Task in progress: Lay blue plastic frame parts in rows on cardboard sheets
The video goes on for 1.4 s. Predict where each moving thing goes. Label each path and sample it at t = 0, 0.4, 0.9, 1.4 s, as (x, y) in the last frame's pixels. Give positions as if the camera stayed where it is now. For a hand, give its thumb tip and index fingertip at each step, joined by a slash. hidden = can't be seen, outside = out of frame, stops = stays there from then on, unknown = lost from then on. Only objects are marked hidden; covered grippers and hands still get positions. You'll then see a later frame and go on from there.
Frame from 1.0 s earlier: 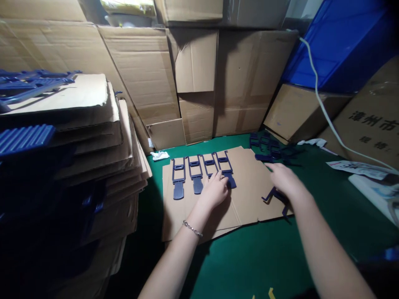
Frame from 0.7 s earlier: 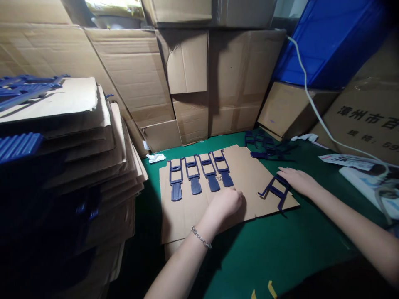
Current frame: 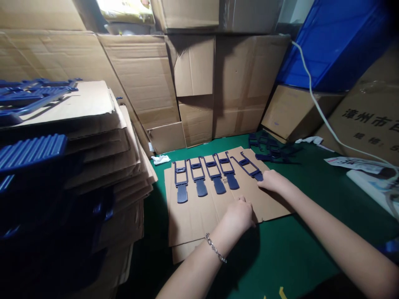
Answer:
right hand: (259, 183)/(261, 181) (249, 175)/(255, 177) unknown

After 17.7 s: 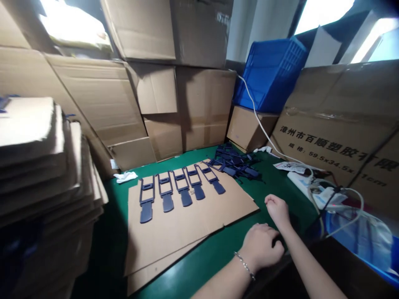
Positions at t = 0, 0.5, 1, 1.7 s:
left hand: (281, 245)/(282, 235) (247, 262)/(251, 246) (258, 253)/(258, 250) (260, 256)/(256, 250)
right hand: (270, 203)/(266, 204) (267, 203)/(264, 204) (255, 182)/(252, 175) (230, 163)/(228, 157)

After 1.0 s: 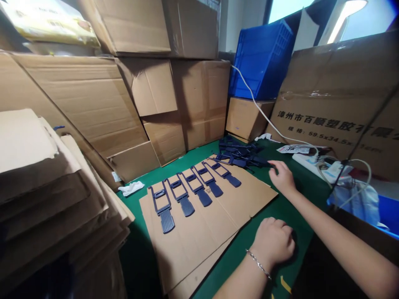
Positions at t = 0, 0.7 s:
right hand: (271, 170)/(266, 164) (238, 156)/(234, 150)

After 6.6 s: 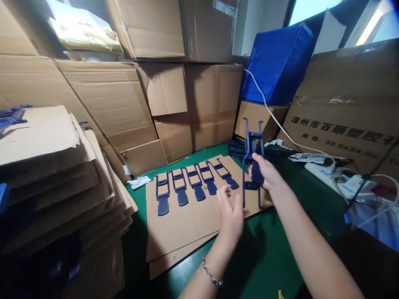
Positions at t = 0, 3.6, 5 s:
blue plastic frame part: (254, 149) (244, 179) (244, 179)
blue plastic frame part: (252, 178) (206, 200) (216, 205)
left hand: (236, 196)/(231, 189) (190, 212)/(201, 200) (201, 215)/(211, 204)

